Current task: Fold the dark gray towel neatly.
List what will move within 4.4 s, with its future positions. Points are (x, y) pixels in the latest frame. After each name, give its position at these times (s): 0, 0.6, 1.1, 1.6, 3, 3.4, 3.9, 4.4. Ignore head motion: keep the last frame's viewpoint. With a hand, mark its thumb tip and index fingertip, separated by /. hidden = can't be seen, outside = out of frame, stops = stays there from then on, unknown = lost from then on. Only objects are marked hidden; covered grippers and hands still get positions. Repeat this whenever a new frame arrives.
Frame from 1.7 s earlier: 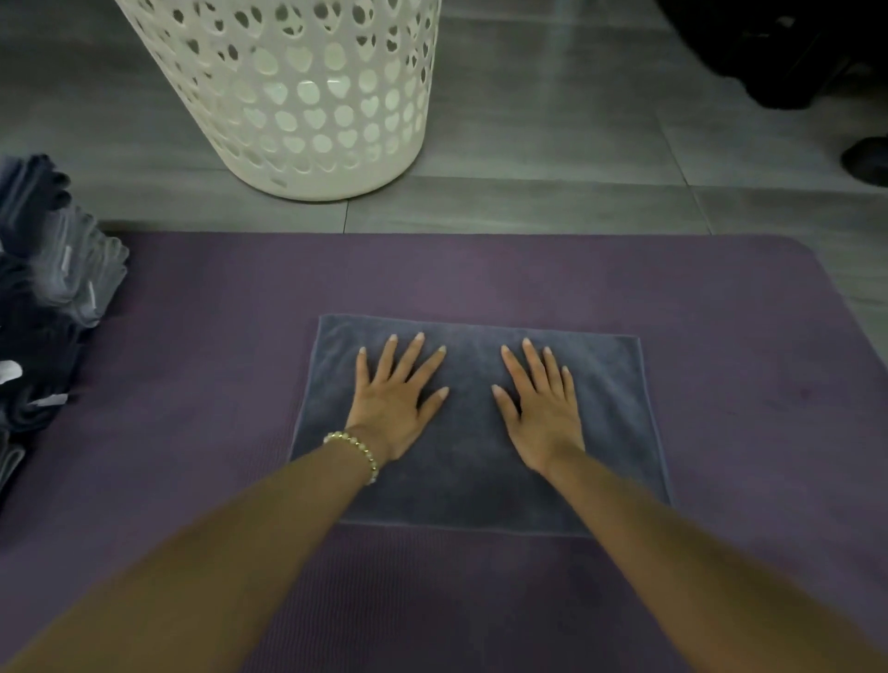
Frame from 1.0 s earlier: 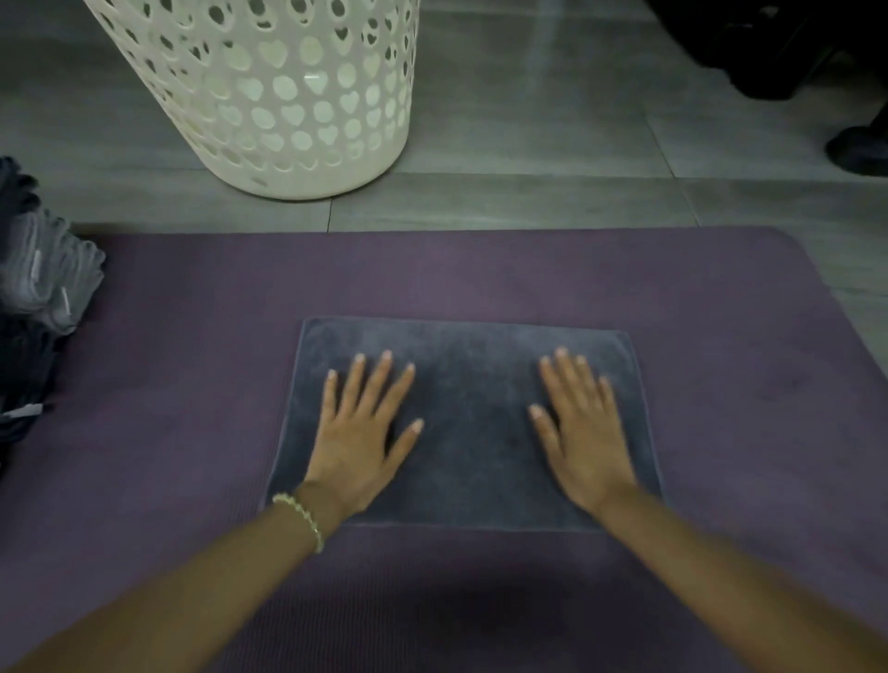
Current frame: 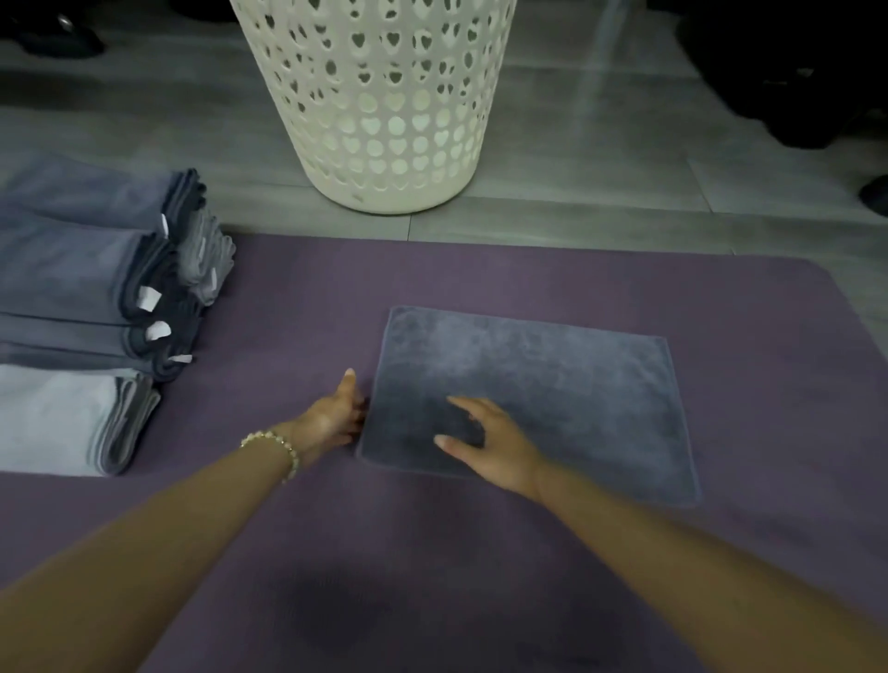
dark gray towel: (530, 402) (537, 400) (592, 412) (602, 404) (605, 420) (606, 409) (605, 415) (604, 417)
left hand: (353, 370)/(373, 399) (398, 342)/(437, 362) (558, 420)/(552, 377) (583, 375)/(565, 330) (596, 363)/(572, 318) (607, 407)/(586, 357) (582, 402)/(543, 353) (573, 371)/(553, 386)
right hand: (435, 436)/(445, 394) (447, 382)/(444, 372) (641, 424)/(627, 409) (657, 342)/(654, 342) (628, 369)/(635, 334) (634, 389)/(638, 354) (666, 404)/(697, 384) (644, 397)/(661, 412)

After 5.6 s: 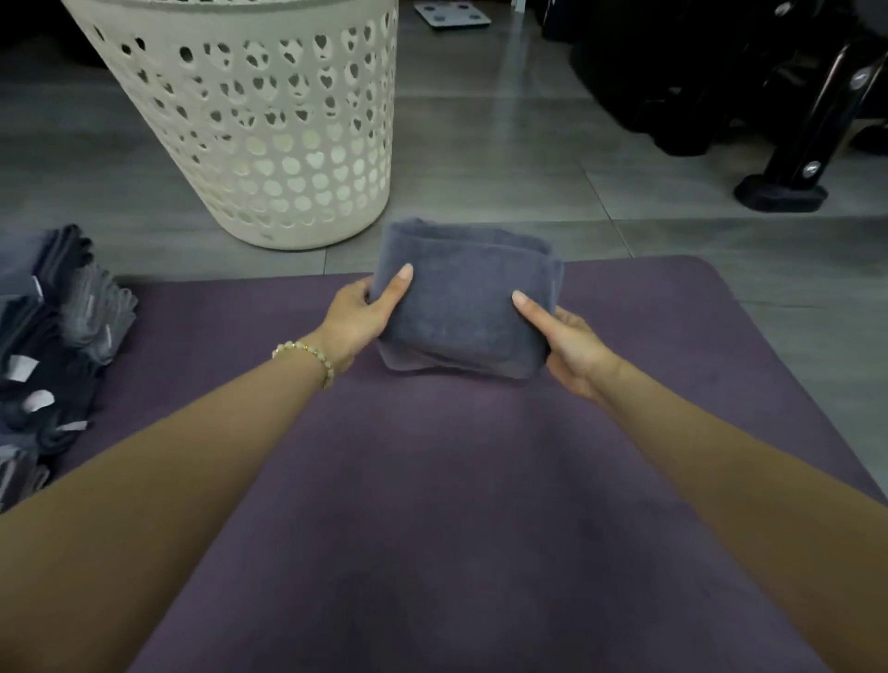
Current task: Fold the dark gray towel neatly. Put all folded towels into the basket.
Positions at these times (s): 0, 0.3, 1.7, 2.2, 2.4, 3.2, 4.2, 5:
dark gray towel: (466, 298) (437, 466) (434, 485) (388, 467) (292, 411) outside outside outside
small stack of blue-gray towels: (39, 257) (39, 257) (39, 257) (39, 257) (39, 257) (39, 257) outside outside
left hand: (410, 264)/(409, 287) (379, 438)/(376, 478) (396, 411)/(382, 435) (347, 359)/(341, 392) (211, 264)/(247, 327) outside outside outside
right hand: (512, 301)/(503, 304) (484, 471)/(482, 477) (406, 470)/(430, 441) (356, 443)/(365, 433) (253, 378)/(279, 375) outside outside outside

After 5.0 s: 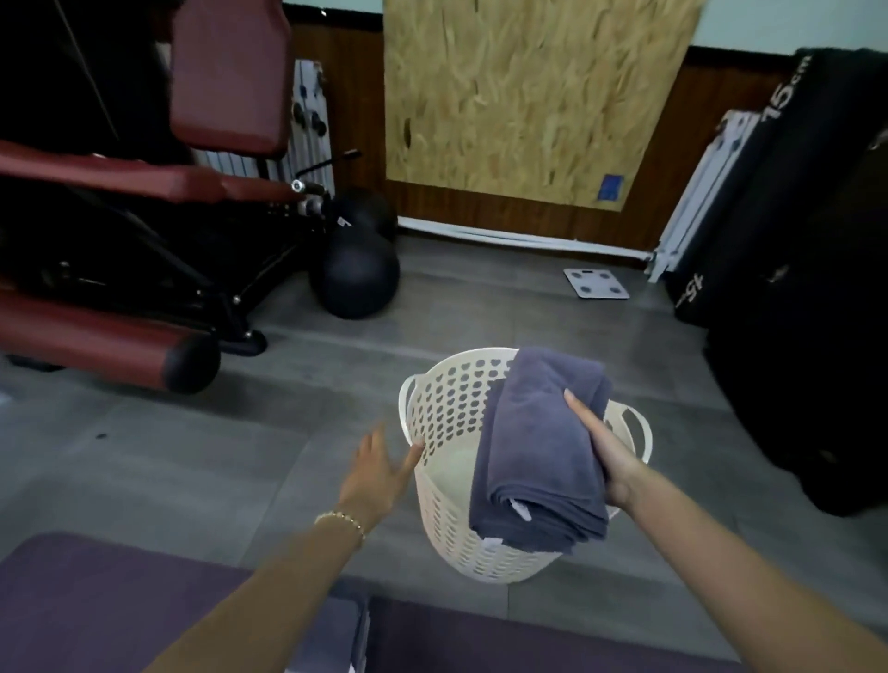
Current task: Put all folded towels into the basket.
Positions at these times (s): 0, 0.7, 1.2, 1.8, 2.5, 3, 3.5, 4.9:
dark gray towel: (548, 437) (491, 451) (455, 491) (454, 496) (462, 470) stops
small stack of blue-gray towels: (524, 525) (490, 510) (455, 532) (454, 538) hidden hidden hidden hidden
dark gray towel stack with white lettering: (327, 636) (327, 636) (327, 636) (327, 636) (327, 636) (327, 636) (261, 636) (198, 595)
left hand: (423, 440)/(378, 421) (449, 409)/(398, 383) (454, 421)/(410, 381) (459, 417)/(410, 380) (320, 455)/(293, 443) outside outside (199, 553)/(214, 567)
right hand: (562, 392)/(537, 412) (498, 420)/(491, 438) (463, 455)/(465, 471) (455, 477)/(468, 480) (389, 400)/(390, 364) (282, 599)/(280, 557) (274, 639)/(302, 582) (225, 572)/(230, 580)

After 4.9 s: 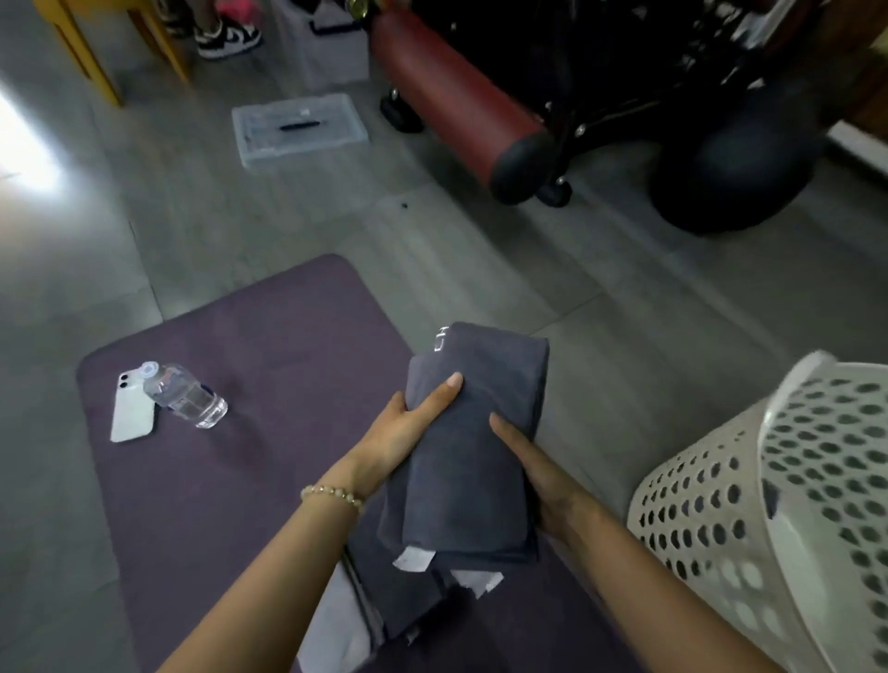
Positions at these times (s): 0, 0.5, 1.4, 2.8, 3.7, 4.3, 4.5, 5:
dark gray towel stack with white lettering: (472, 444) outside (828, 583) (824, 606) stops
thick stack of dark gray towels: (395, 583) (395, 583) (395, 583) (395, 583) (395, 583) (394, 561) (395, 569) (315, 571)
left hand: (466, 375)/(457, 392) outside outside/(840, 406) (883, 494)/(792, 397) (367, 539)/(344, 514) (389, 508)/(370, 511) (386, 527)/(366, 513) (278, 500)/(289, 501)
right hand: (480, 419)/(461, 417) outside (844, 559)/(815, 558) outside (401, 543)/(426, 521) (384, 551)/(412, 519) (371, 551)/(410, 508) (315, 550)/(328, 531)

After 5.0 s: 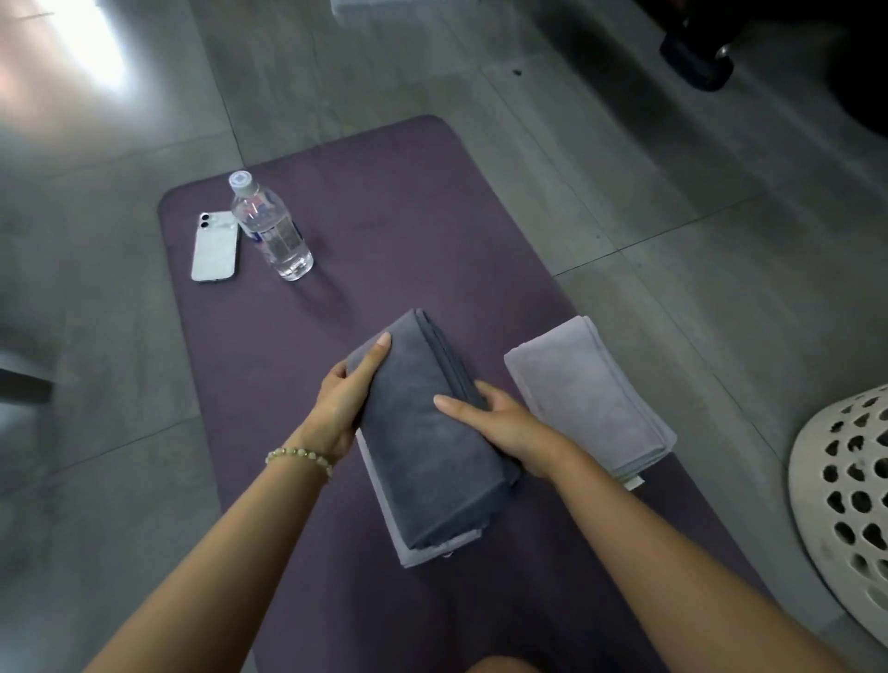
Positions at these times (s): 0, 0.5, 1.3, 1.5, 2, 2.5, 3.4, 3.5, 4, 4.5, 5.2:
thick stack of dark gray towels: (427, 427) (410, 460) outside outside outside outside outside outside outside stops
thin stack of pale gray towels: (409, 534) (426, 553) outside outside outside outside outside outside hidden hidden hidden
left hand: (391, 336)/(392, 352) (387, 398)/(367, 432) outside/(794, 233) unknown
right hand: (434, 400)/(439, 391) (409, 445)/(450, 427) outside/(855, 240) unknown

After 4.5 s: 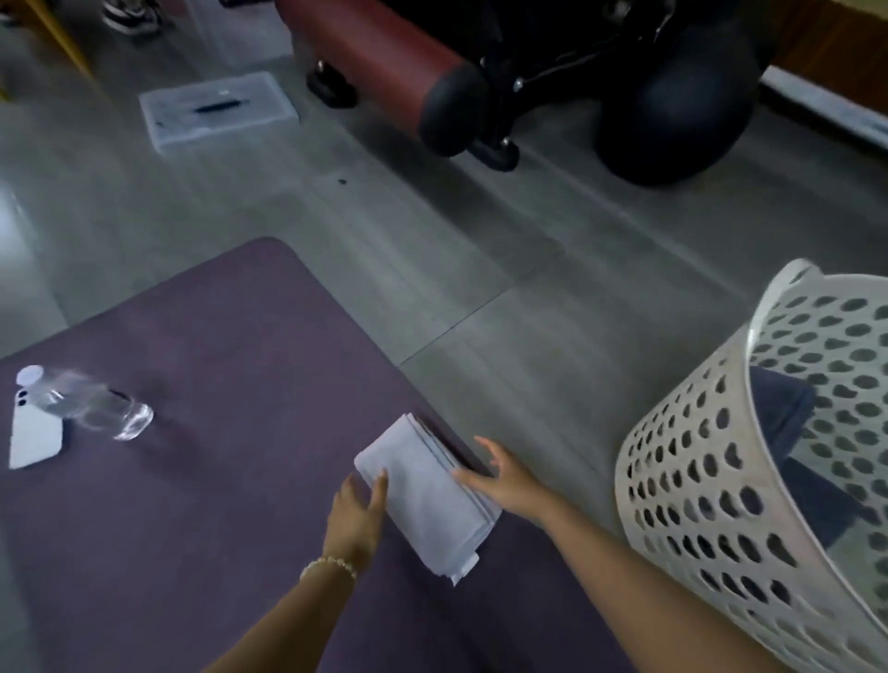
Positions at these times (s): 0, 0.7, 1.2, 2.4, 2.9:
stack of light gray towels with tags: (427, 495) (423, 500) (481, 421) outside (808, 506)
left hand: (389, 470)/(356, 470) (407, 461)/(418, 474) (477, 366)/(484, 386) outside/(791, 297) outside/(802, 295)
right hand: (447, 471)/(471, 436) (412, 476)/(423, 488) (478, 403)/(482, 386) outside/(869, 503) (832, 488)/(807, 501)

